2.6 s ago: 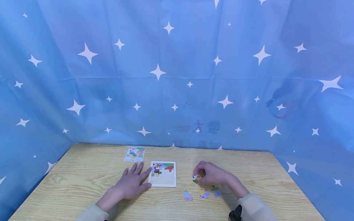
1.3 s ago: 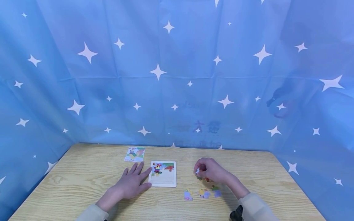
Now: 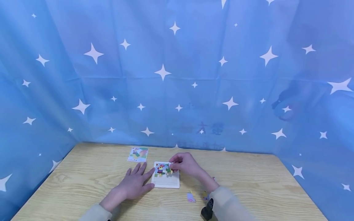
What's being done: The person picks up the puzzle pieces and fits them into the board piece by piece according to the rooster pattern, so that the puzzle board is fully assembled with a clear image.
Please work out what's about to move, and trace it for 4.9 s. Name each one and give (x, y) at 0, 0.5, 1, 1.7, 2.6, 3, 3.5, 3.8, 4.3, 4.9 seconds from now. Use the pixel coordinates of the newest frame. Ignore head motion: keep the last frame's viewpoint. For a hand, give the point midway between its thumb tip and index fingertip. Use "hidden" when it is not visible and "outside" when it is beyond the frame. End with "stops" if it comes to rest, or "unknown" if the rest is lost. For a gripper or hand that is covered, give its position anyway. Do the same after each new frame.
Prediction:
right hand: (174, 165) (170, 169) (169, 171) (169, 176) (168, 176) (168, 177) (169, 175) (179, 169) (203, 171) (215, 179)

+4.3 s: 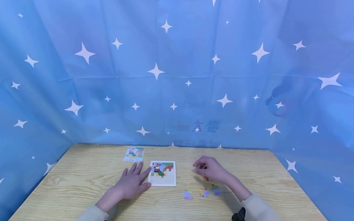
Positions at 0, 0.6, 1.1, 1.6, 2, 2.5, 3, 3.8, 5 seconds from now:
orange rooster-tail puzzle piece: (207, 179) (207, 179) (208, 177) (208, 176) (207, 175) (204, 177) (191, 174) (167, 170) (164, 169)
right hand: (199, 169) (211, 176) (210, 178) (212, 180) (209, 178) (207, 176) (196, 173) (173, 169) (167, 168)

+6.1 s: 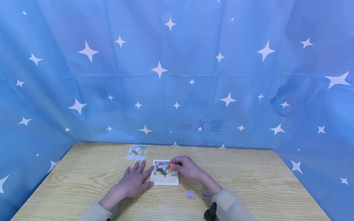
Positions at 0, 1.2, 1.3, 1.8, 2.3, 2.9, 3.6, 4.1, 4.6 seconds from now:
lavender and pink corner puzzle piece: (190, 194) (190, 194) (190, 194) (190, 194) (190, 194) (190, 194) (190, 193) (189, 194) (177, 181)
right hand: (174, 165) (173, 170) (173, 170) (173, 171) (174, 170) (192, 186) (193, 194) (193, 194) (182, 180)

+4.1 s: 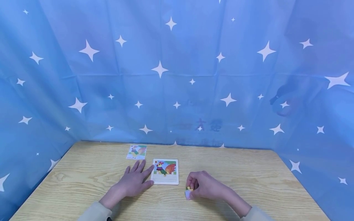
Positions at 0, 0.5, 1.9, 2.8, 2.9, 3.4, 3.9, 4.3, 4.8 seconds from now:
lavender and pink corner puzzle piece: (189, 193) (177, 180) (157, 177) stops
right hand: (193, 193) (182, 179) (161, 175) (161, 176) (161, 177) (160, 176) (161, 176) (162, 177) (167, 176)

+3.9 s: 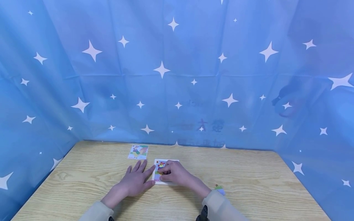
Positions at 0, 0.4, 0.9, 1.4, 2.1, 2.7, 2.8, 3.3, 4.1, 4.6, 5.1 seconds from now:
yellow and lavender rooster-feet puzzle piece: (208, 193) (208, 193) (208, 193) (208, 193) (207, 193) (203, 190) (200, 188) (182, 179) (168, 177) (166, 177) (165, 177)
right hand: (162, 176) (163, 177) (168, 176) (201, 185) (212, 194) (208, 191) (205, 189) (188, 180) (174, 177) stops

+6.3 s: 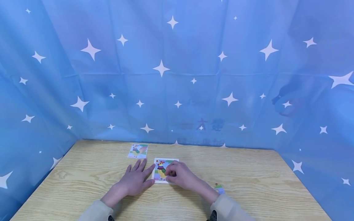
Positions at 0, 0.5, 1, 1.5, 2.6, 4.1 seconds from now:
green and lavender corner puzzle piece: (220, 189) (220, 189) (220, 189) (220, 189) (220, 190) (191, 179)
right hand: (170, 178) (169, 178) (175, 176) (209, 174) (222, 189) (197, 176)

